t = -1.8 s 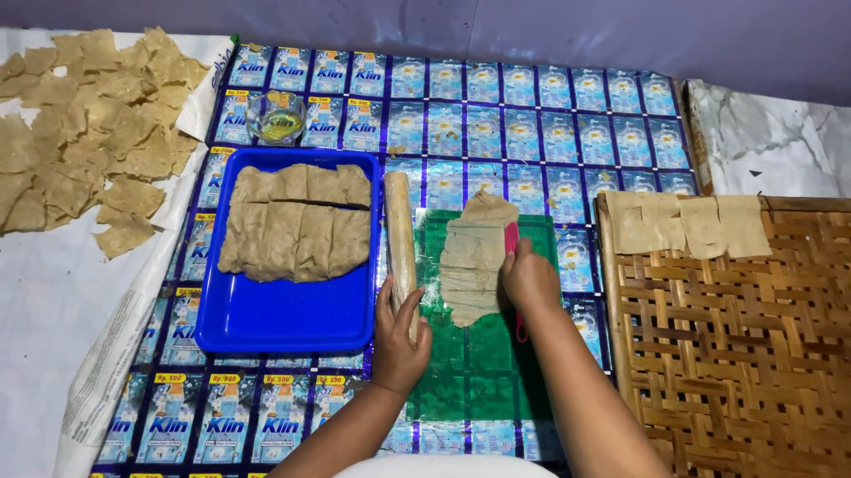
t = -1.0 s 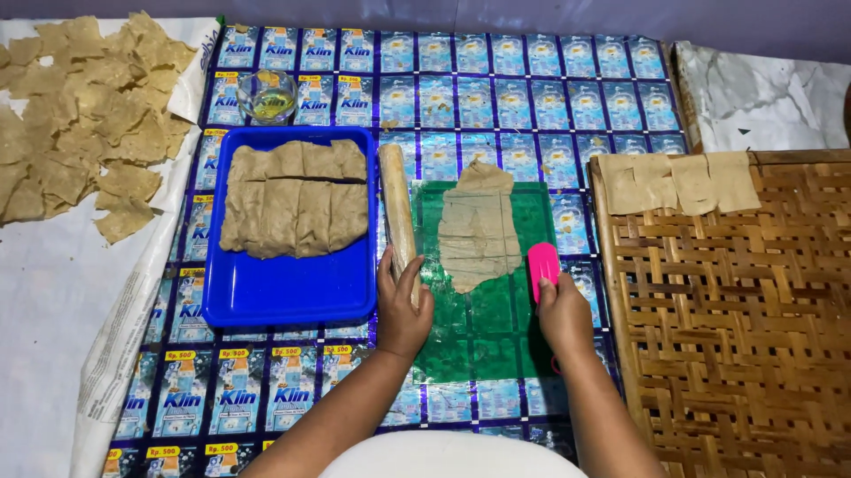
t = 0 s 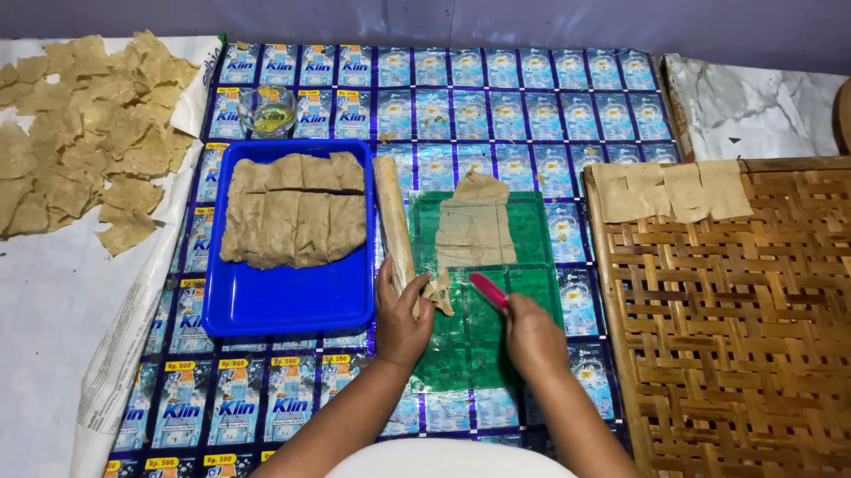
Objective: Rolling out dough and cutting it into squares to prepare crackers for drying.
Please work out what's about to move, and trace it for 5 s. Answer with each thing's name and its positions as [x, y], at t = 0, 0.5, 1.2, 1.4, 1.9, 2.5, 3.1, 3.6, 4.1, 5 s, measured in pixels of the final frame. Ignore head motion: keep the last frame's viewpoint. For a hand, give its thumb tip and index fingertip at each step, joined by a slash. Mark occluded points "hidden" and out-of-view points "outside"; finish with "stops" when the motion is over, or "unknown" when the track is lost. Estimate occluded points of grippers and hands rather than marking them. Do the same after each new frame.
pink plastic spatula: [497, 297] [499, 257] [491, 281] [489, 307] [477, 291] [472, 264] [467, 221] [551, 212] [506, 167] [529, 278]
thin ragged sheet of dough: [475, 223] [475, 223] [475, 223] [475, 223] [475, 223] [475, 223] [475, 223] [475, 223] [473, 209] [480, 201]
right hand: [506, 311]/[509, 306] [507, 263]/[507, 255] [504, 287]/[503, 283] [496, 319]/[504, 314] [476, 305]/[487, 300] [469, 278]/[481, 275] [466, 232]/[475, 231] [553, 214]/[559, 219] [511, 169]/[519, 171] [531, 278]/[535, 275]

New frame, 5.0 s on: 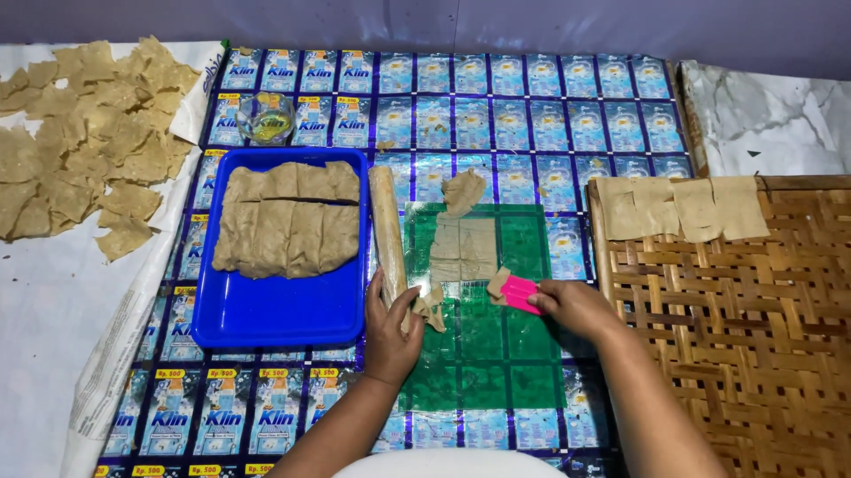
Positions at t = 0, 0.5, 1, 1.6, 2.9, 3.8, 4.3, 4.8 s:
pink plastic spatula: [529, 297] [456, 325] [539, 287] [530, 265] [579, 293] stops
cut dough square: [469, 250] [469, 250] [469, 250] [492, 241] [501, 262] [615, 343] [772, 314] outside
left hand: [413, 314]/[417, 289] [425, 321]/[426, 286] [448, 323]/[445, 281] [507, 283]/[489, 241] [474, 227]/[505, 239] [596, 306]/[601, 330] [586, 332]/[586, 315] [491, 388]/[492, 361]
right hand: [530, 299]/[535, 293] [470, 335]/[461, 313] [544, 299]/[553, 295] [525, 268]/[533, 273] [565, 267]/[539, 276] [693, 344]/[616, 322] outside/[775, 296] outside

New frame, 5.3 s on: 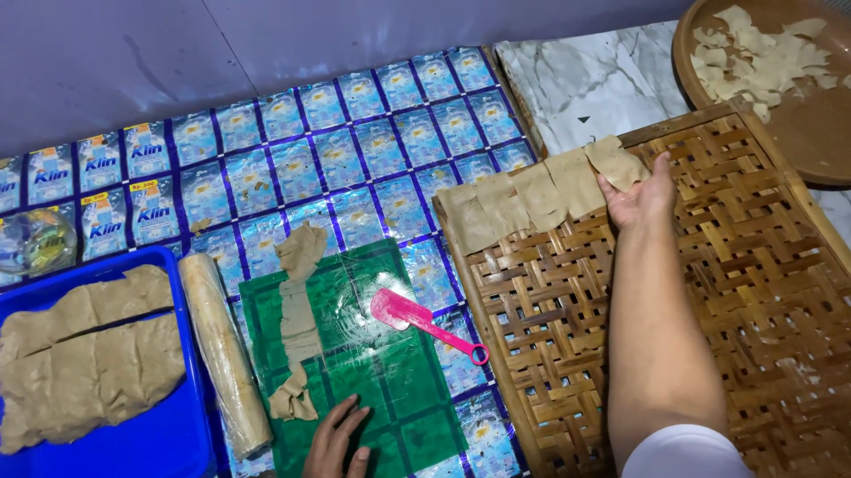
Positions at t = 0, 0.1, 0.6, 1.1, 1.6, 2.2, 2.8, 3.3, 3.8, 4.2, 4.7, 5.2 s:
pink plastic spatula: [423, 323] [423, 323] [423, 323] [423, 323] [423, 323] [401, 313] [321, 342] [367, 256] [331, 239] [370, 268] [346, 295] [440, 347]
wooden rolling pin: [225, 355] [225, 355] [225, 355] [225, 355] [225, 355] [225, 355] [225, 355] [225, 355] [225, 355] [225, 355] [225, 355] [234, 337]
thin ragged sheet of dough: [298, 316] [298, 316] [298, 316] [298, 316] [298, 316] [298, 316] [283, 299] [282, 276] [289, 265] [288, 291] [299, 293] [285, 298]
cut dough square: [616, 163] [615, 163] [616, 165] [615, 173] [598, 176] stops
left hand: [367, 444]/[362, 411] [367, 443]/[362, 410] [366, 439]/[363, 408] [364, 437]/[362, 407] [363, 436]/[361, 407] [337, 428]/[339, 395] [290, 445]/[273, 410] [279, 347]/[260, 312] [278, 286]/[260, 250] [291, 335]/[290, 289] [286, 335]/[302, 284] [263, 378]/[218, 331]
right hand: [671, 152]/[638, 157] [668, 148]/[638, 155] [664, 149]/[640, 161] [654, 158]/[636, 171] [646, 178]/[657, 165] [414, 338]/[407, 313] [344, 354]/[326, 336] [379, 269]/[377, 263] [342, 240]/[339, 239] [393, 280]/[379, 263] [371, 319]/[355, 301] [460, 388]/[446, 352]

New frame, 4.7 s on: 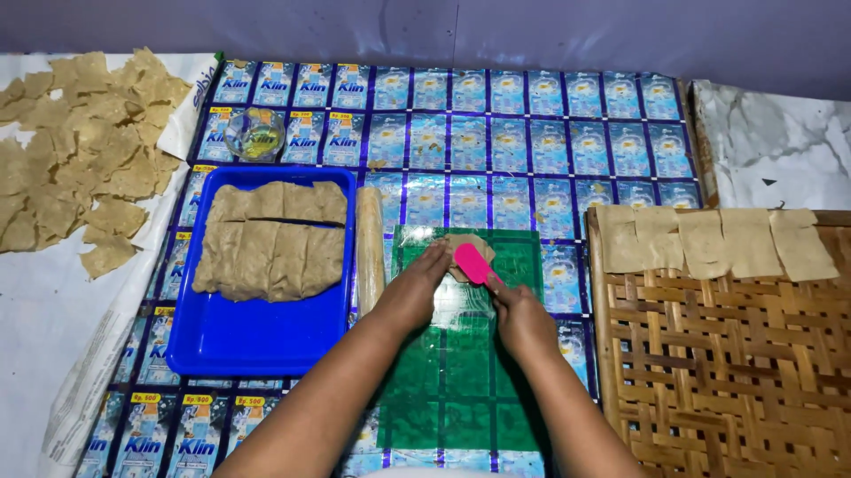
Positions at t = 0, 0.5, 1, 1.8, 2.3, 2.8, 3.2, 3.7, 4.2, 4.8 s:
pink plastic spatula: [480, 272] [554, 354] [557, 272] [564, 269] [479, 272] [475, 362] stops
wooden rolling pin: [370, 268] [383, 274] [377, 272] [387, 277] [396, 289] [448, 301] [474, 236] [470, 240] [466, 243] [471, 270]
left hand: [421, 288]/[450, 249] [394, 318]/[373, 264] [406, 315]/[394, 274] [400, 321]/[368, 271] [399, 334]/[364, 290] [432, 322]/[437, 282] [462, 254]/[460, 226] [447, 218]/[430, 185] [440, 222]/[428, 194] [439, 282]/[429, 241]
right hand: [498, 302]/[488, 281] [565, 401]/[562, 361] [490, 300]/[488, 291] [565, 300]/[576, 276] [496, 305]/[486, 282] [512, 296]/[523, 279] [500, 213]/[514, 221] [499, 216]/[515, 183] [497, 227]/[517, 198] [497, 288]/[526, 243]

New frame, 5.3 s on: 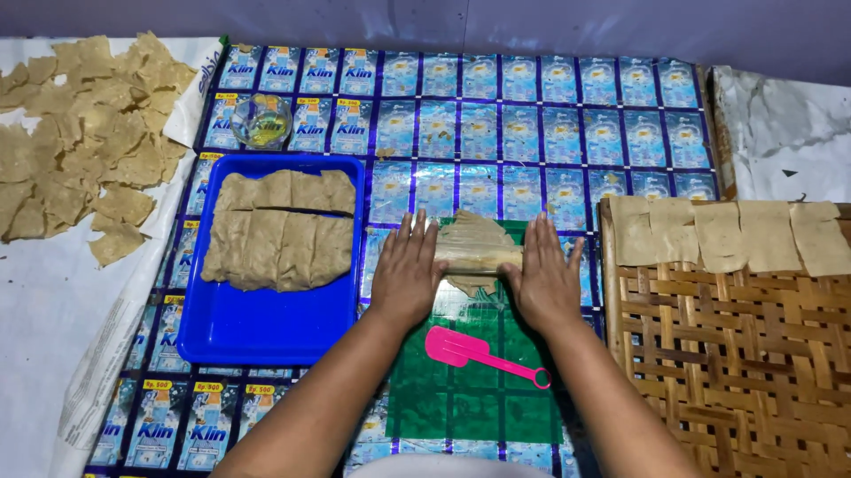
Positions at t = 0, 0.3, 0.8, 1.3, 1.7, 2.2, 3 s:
wooden rolling pin: [476, 260] [475, 258] [472, 282] [468, 284] [471, 295] [465, 288] [471, 253]
left hand: [446, 259]/[433, 219] [438, 222]/[429, 187] [438, 264]/[428, 228] [430, 273]/[419, 237] [431, 306]/[418, 266] [432, 288]/[417, 251] [437, 204]/[420, 168]
right hand: [505, 263]/[534, 222] [513, 216]/[528, 193] [510, 270]/[536, 236] [503, 279]/[524, 241] [500, 311]/[530, 266] [502, 281]/[523, 245] [500, 198]/[523, 167]

